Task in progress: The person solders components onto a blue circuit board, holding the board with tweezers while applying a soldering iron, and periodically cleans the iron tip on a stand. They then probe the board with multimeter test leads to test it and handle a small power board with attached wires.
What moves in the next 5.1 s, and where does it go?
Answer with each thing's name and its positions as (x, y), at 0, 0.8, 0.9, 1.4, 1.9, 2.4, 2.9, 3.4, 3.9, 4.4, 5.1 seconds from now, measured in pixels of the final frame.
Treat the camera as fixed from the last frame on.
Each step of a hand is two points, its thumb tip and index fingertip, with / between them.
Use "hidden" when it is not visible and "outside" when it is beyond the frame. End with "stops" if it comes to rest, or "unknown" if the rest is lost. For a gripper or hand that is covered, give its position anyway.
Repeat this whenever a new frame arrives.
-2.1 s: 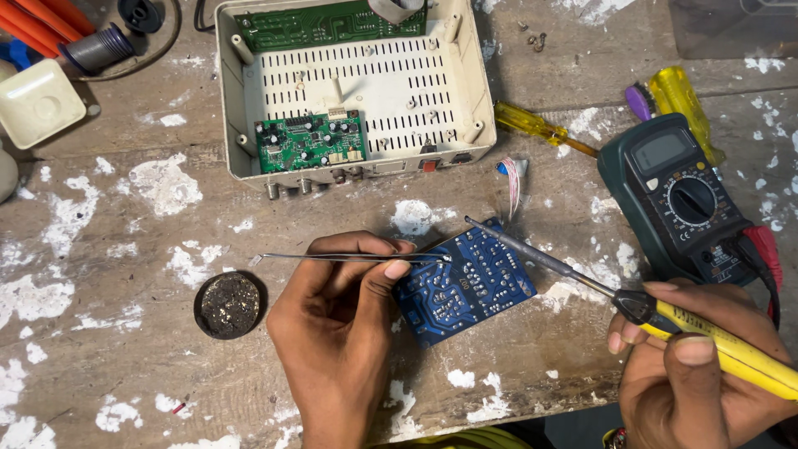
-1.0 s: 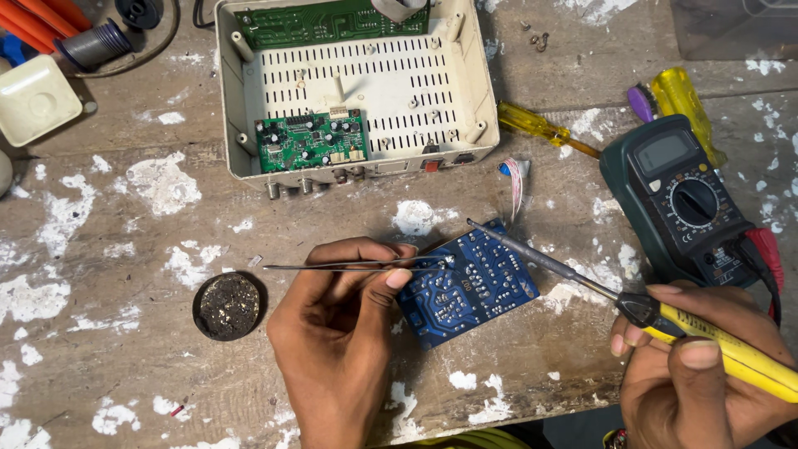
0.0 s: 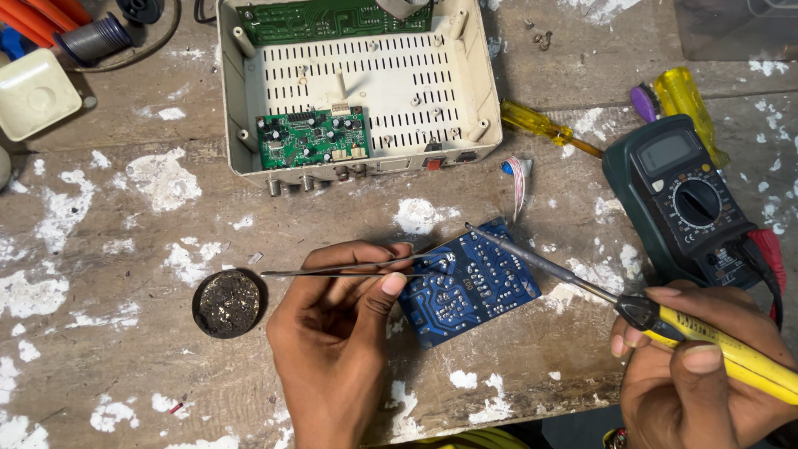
metal tweezers: (352, 271) (333, 276) (333, 278) (334, 283) (340, 280) (341, 281) stops
yellow soldering iron: (650, 317) (652, 346) (649, 358) (652, 371) (642, 373) (649, 366) (637, 362) (623, 333) (614, 326) (615, 338) (634, 340)
left hand: (398, 278)/(383, 253) (382, 277)/(360, 257) (382, 282)/(359, 258) (383, 288)/(362, 263) (386, 288)/(367, 262) (388, 289)/(368, 260) (390, 290)/(370, 261) stops
right hand: (704, 342)/(669, 314) (721, 373)/(682, 321) (708, 373)/(688, 326) (634, 402)/(637, 326) (662, 415)/(672, 327) (688, 433)/(672, 344) (655, 412)/(650, 322) (643, 354)/(659, 302) (623, 341)/(636, 296) (631, 354)/(644, 314) (662, 359)/(671, 308)

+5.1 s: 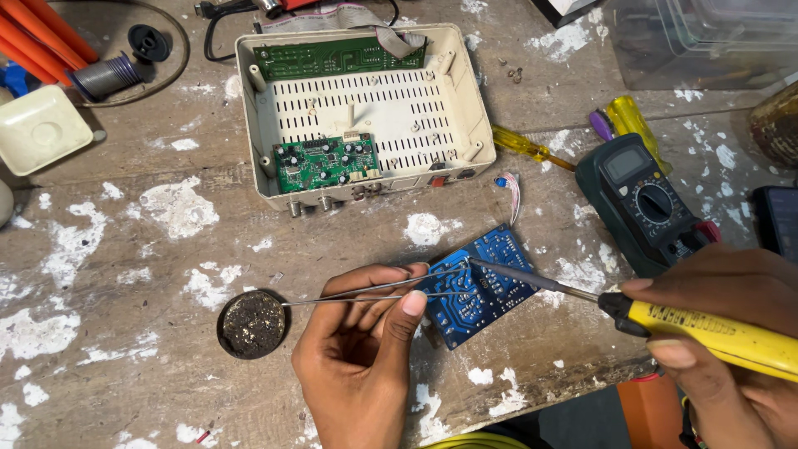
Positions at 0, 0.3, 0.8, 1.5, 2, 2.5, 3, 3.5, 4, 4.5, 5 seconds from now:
metal tweezers: (374, 293) (376, 293) (378, 292) (376, 293) (376, 294) (350, 318) outside outside outside (207, 399) (188, 394)
yellow soldering iron: (632, 314) (625, 311) (614, 315) (627, 326) (651, 302) (680, 270) (444, 435) (418, 439) (412, 439) (622, 316) (661, 326)
left hand: (418, 299)/(396, 271) (421, 299)/(399, 271) (424, 298)/(404, 272) (417, 299)/(398, 273) (417, 302)/(398, 276) (391, 322)/(371, 299) outside outside outside/(30, 447) (240, 395)/(220, 373) (226, 383)/(210, 369)
right hand: (657, 326)/(656, 284) (638, 318)/(642, 285) (619, 339)/(612, 283) (635, 334)/(642, 294) (686, 299)/(668, 285) (734, 255)/(689, 276) outside/(450, 403) outside/(408, 429) outside/(398, 415) (634, 332)/(626, 294) (724, 350)/(686, 307)

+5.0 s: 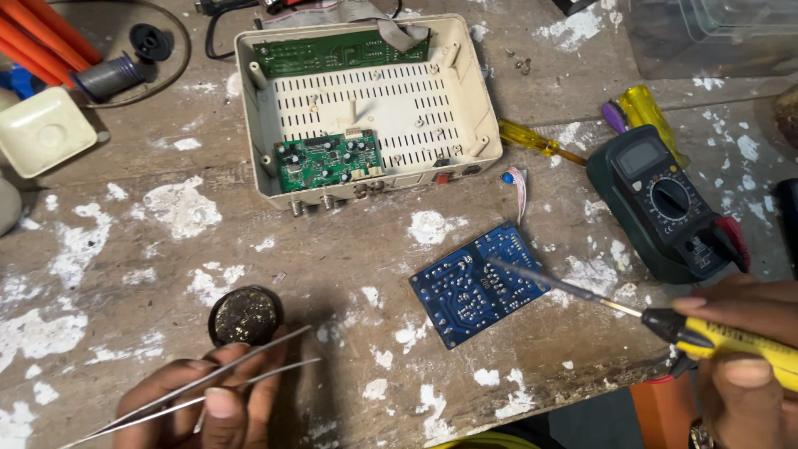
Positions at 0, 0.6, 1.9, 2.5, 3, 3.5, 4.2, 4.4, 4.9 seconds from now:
metal tweezers: (193, 393) (362, 312) (376, 310) (358, 309) stops
yellow soldering iron: (676, 328) (645, 334) (633, 311) (651, 305) (633, 316) (683, 278) (645, 311) (639, 321) (626, 356)
left hand: (230, 383)/(215, 368) (386, 315)/(373, 295) (404, 318)/(388, 295) (385, 312)/(369, 293) stops
right hand: (745, 355)/(704, 308) (685, 348)/(684, 307) (634, 318)/(634, 278) (694, 319)/(680, 284) (646, 320)/(649, 284) (696, 288)/(684, 263) (665, 320)/(662, 281) (647, 333)/(648, 285) (627, 389)/(617, 333)

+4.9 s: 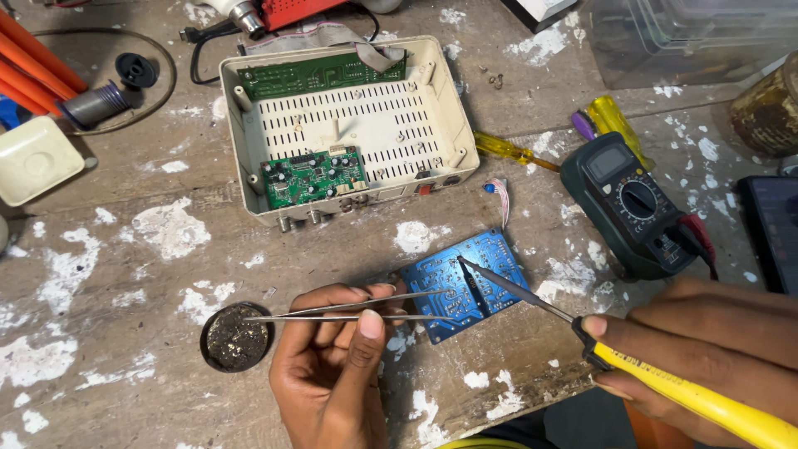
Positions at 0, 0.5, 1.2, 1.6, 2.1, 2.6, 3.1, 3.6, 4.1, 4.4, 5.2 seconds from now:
yellow soldering iron: (602, 349) (625, 321) (622, 320) (617, 313) (612, 317) (603, 313) (597, 323) (602, 280) (583, 283) (570, 311) (636, 289)
right hand: (606, 381)/(592, 328) (640, 322)/(631, 284) (642, 335)/(638, 294) (632, 328)/(630, 283) (620, 331)/(615, 281) (604, 326)/(604, 283) (599, 353)/(585, 293) (604, 279)/(612, 259) (575, 308)/(577, 267) (547, 332)/(546, 285) (656, 287)/(641, 254)

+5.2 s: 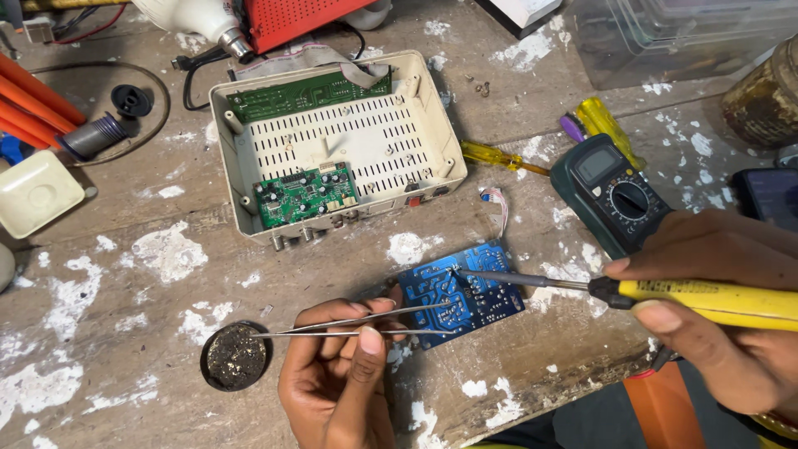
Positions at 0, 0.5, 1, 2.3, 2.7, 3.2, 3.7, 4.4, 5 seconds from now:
yellow soldering iron: (625, 293) (607, 294) (608, 293) (612, 295) (613, 302) (610, 299) (609, 302) (639, 284) (623, 301)
right hand: (643, 291)/(628, 257) (616, 285)/(610, 260) (625, 288)/(619, 265) (625, 293)/(624, 266) (627, 300)/(617, 269) (626, 299)/(622, 272) (623, 301)/(621, 269) (662, 291)/(653, 256) (639, 305)/(640, 275)

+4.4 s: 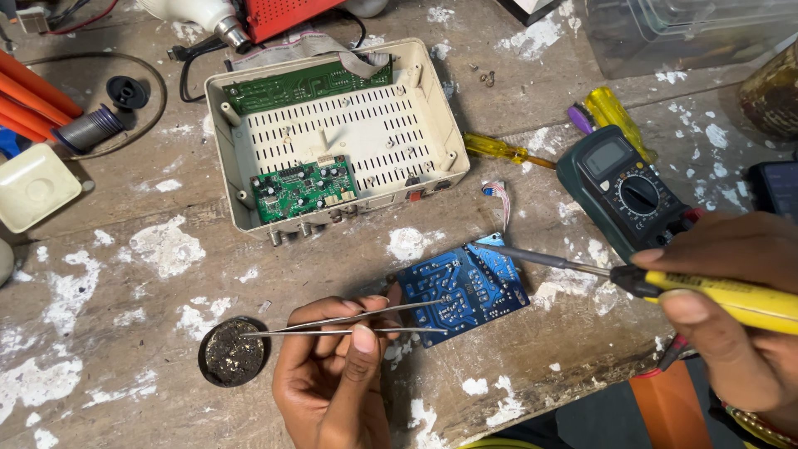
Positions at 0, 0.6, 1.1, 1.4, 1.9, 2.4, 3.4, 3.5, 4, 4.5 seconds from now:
metal tweezers: (344, 327) (346, 326) (350, 323) (351, 323) (351, 323) (348, 325) (350, 330) (349, 331) (332, 352) (239, 429)
yellow soldering iron: (647, 283) (630, 301) (606, 304) (590, 307) (657, 267) (701, 260) (626, 364) (617, 362) (641, 294) (614, 278)
left hand: (367, 330)/(350, 308) (367, 328)/(350, 307) (374, 326)/(357, 307) (376, 327)/(358, 305) (376, 327)/(358, 305) (367, 330)/(353, 309) (374, 330)/(355, 310) (373, 334)/(356, 312) (357, 350)/(339, 330) (281, 405)/(265, 406)
right hand: (671, 292)/(662, 254) (646, 306)/(648, 274) (602, 325)/(591, 275) (588, 338)/(566, 280) (637, 292)/(632, 244) (740, 275)/(720, 271) (614, 383)/(626, 335) (617, 375)/(636, 328) (676, 308)/(677, 285) (676, 308)/(638, 286)

